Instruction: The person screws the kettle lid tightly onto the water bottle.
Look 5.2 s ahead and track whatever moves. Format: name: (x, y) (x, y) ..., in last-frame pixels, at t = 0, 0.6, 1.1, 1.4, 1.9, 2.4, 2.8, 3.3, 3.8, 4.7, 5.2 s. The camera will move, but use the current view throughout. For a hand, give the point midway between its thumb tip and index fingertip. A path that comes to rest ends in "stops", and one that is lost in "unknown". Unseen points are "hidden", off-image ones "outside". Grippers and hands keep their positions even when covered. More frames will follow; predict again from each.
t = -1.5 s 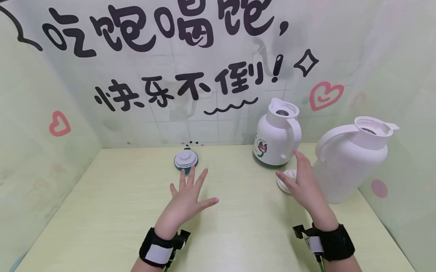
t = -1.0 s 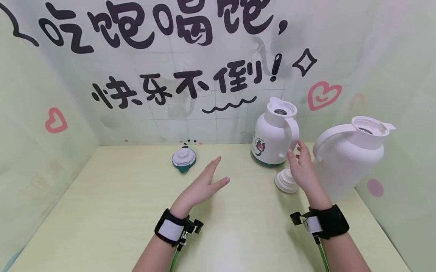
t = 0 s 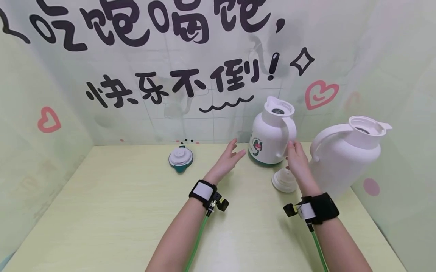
white thermos jug with green base: (272, 134) (272, 134) (272, 134) (272, 133) (272, 133) (272, 133) (271, 136) (265, 135) (258, 139) (244, 164) (241, 173)
left hand: (235, 143) (242, 137) (247, 135) (251, 135) (251, 134) (251, 134) (249, 135) (240, 135) (232, 140) (217, 164) (213, 174)
right hand: (284, 140) (281, 143) (281, 143) (281, 142) (277, 143) (275, 144) (272, 146) (262, 149) (253, 156) (238, 187) (232, 200)

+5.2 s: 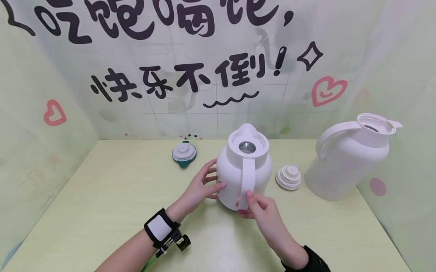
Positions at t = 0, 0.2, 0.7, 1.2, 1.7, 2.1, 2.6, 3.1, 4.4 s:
white thermos jug with green base: (245, 170) (243, 173) (241, 175) (238, 178) stops
left hand: (217, 170) (215, 172) (213, 175) (211, 181) (211, 182) (210, 182) (208, 176) (202, 155) (184, 140)
right hand: (235, 197) (233, 199) (232, 203) (231, 210) stops

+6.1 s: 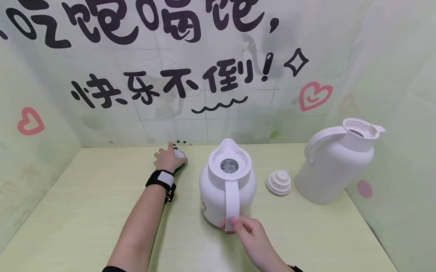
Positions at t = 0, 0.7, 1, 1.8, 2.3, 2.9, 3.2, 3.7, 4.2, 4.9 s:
green lid with white stopper: (177, 159) (178, 157) (182, 154) (188, 144) (195, 139) (195, 132) (195, 129) (195, 124) (196, 122) (198, 121)
left hand: (172, 151) (174, 150) (177, 146) (184, 134) (192, 127) (193, 124) (194, 121) (194, 117) stops

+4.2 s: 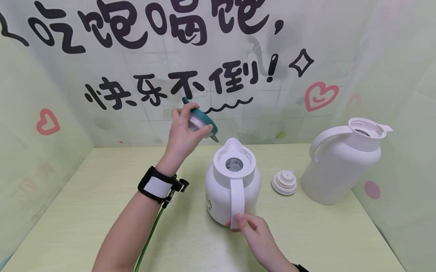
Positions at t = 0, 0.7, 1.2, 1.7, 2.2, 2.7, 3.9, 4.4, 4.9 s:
green lid with white stopper: (202, 122) (204, 121) (211, 124) (218, 132) (226, 142) (232, 150) (235, 153) stops
left hand: (199, 116) (201, 116) (203, 124) (208, 136) (215, 148) (220, 157) (224, 162) stops

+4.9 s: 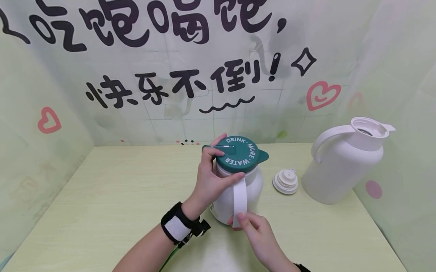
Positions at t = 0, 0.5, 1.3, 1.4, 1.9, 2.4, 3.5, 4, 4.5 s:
left hand: (227, 163) (222, 159) (227, 145) (229, 144) (242, 139) (245, 151) (245, 160) stops

